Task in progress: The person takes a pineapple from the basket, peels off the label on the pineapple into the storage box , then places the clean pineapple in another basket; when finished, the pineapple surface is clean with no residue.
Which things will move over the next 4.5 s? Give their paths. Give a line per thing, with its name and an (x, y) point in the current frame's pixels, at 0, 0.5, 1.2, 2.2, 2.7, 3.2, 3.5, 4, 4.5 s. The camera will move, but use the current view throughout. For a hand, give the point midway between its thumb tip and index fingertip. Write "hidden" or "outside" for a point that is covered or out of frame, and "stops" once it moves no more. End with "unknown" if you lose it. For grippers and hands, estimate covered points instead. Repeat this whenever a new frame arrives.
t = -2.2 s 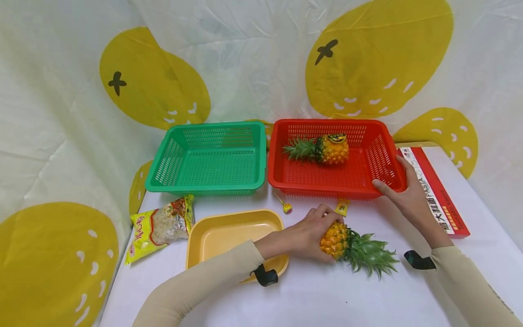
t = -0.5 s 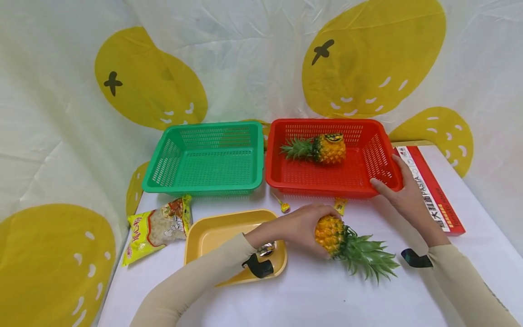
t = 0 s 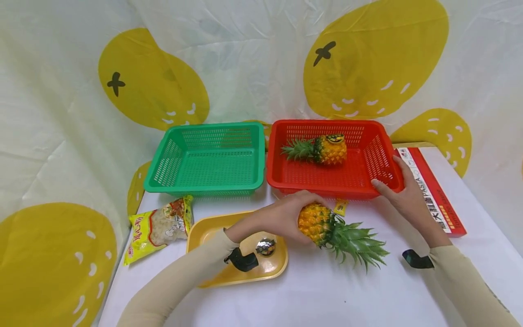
small pineapple: (325, 226) (303, 200) (290, 183) (251, 158) (234, 148) (217, 143) (216, 144) (220, 145) (220, 147)
left hand: (327, 228) (305, 201) (291, 183) (252, 160) (235, 150) (217, 144) stops

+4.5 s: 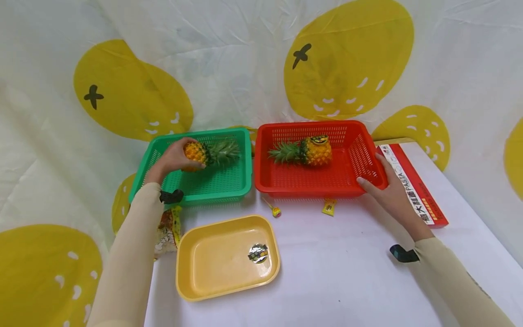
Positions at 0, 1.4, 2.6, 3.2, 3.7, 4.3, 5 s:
left hand: (204, 154) (205, 161) (220, 144) (244, 139) (267, 134) (291, 136) (297, 142)

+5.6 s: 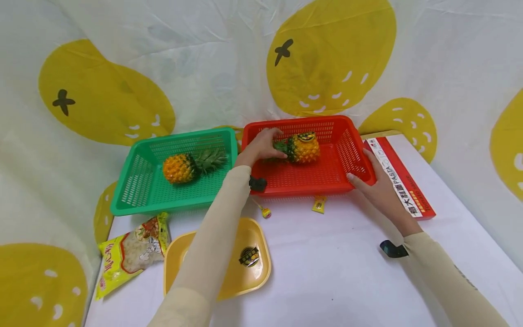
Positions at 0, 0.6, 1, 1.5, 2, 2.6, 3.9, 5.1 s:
small pineapple: (297, 148) (297, 148) (297, 148) (298, 149) (298, 149) (297, 143) (296, 147) (306, 176)
round black and gold label: (306, 137) (306, 137) (306, 137) (306, 137) (306, 138) (308, 133) (310, 138) (321, 168)
left hand: (290, 144) (298, 145) (301, 145) (301, 147) (300, 148) (300, 143) (301, 145) (309, 175)

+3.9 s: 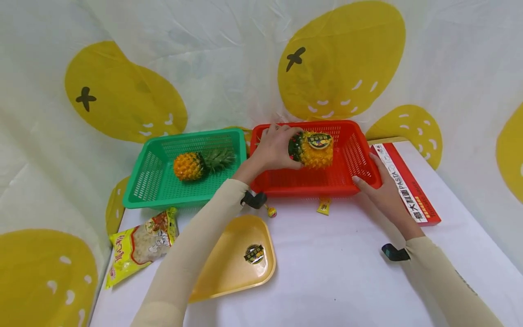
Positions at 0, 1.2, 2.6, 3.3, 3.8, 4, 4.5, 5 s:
small pineapple: (305, 149) (314, 177) (330, 223) (331, 234) (331, 240) stops
round black and gold label: (319, 141) (330, 171) (352, 220) (351, 232) (350, 237) (349, 240) (344, 235) (344, 235)
left hand: (309, 147) (318, 177) (333, 221) (335, 234) (334, 238) stops

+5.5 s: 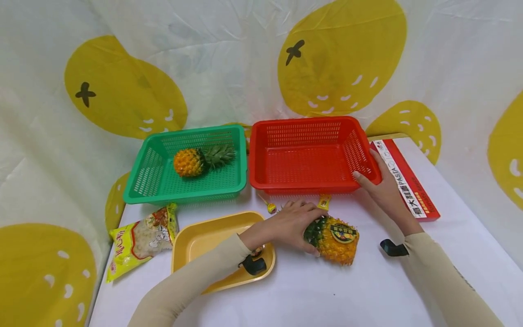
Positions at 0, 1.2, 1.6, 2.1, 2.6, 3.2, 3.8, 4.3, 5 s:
left hand: (330, 235) (329, 236) (329, 236) (329, 235) (329, 233) (330, 231) (329, 231) (330, 230) (331, 224)
right hand: (370, 162) (374, 164) (383, 167) (367, 178) (345, 207) (339, 217) (338, 223) (336, 227) (336, 227)

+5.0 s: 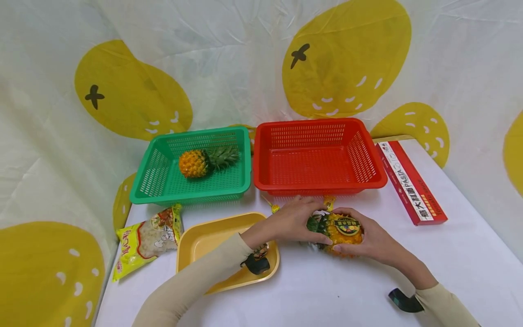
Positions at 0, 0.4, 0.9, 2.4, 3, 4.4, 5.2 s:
round black and gold label: (347, 226) (347, 226) (348, 227) (319, 215) (280, 222) (257, 260) (256, 262)
left hand: (335, 226) (344, 220) (346, 224) (315, 214) (277, 218) (256, 256) (256, 258)

